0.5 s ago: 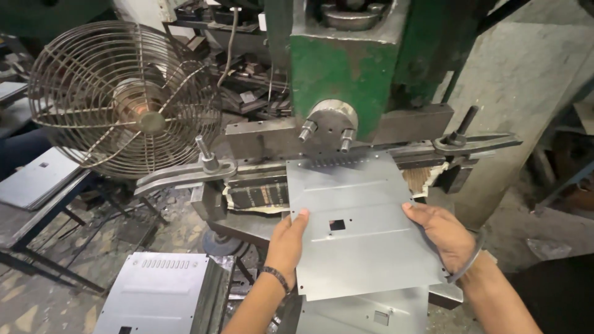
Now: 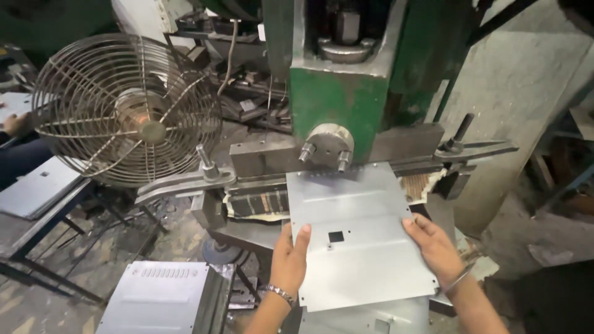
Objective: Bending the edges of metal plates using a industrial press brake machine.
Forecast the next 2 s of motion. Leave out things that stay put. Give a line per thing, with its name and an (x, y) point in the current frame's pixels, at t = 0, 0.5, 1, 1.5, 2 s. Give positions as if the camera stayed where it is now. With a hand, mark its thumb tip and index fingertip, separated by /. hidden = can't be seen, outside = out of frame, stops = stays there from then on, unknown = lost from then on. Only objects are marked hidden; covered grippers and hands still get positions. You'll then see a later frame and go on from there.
grey metal plate with vent slots: (357, 235) (289, 286) (316, 273) (357, 223) (356, 222)
left hand: (307, 224)/(311, 221) (295, 228)/(268, 240) (346, 278)/(340, 232) (302, 205)/(312, 203) (301, 205)/(310, 202)
right hand: (406, 218)/(396, 220) (419, 297)/(408, 299) (360, 300)/(352, 291) (402, 215)/(389, 220) (401, 214)/(388, 219)

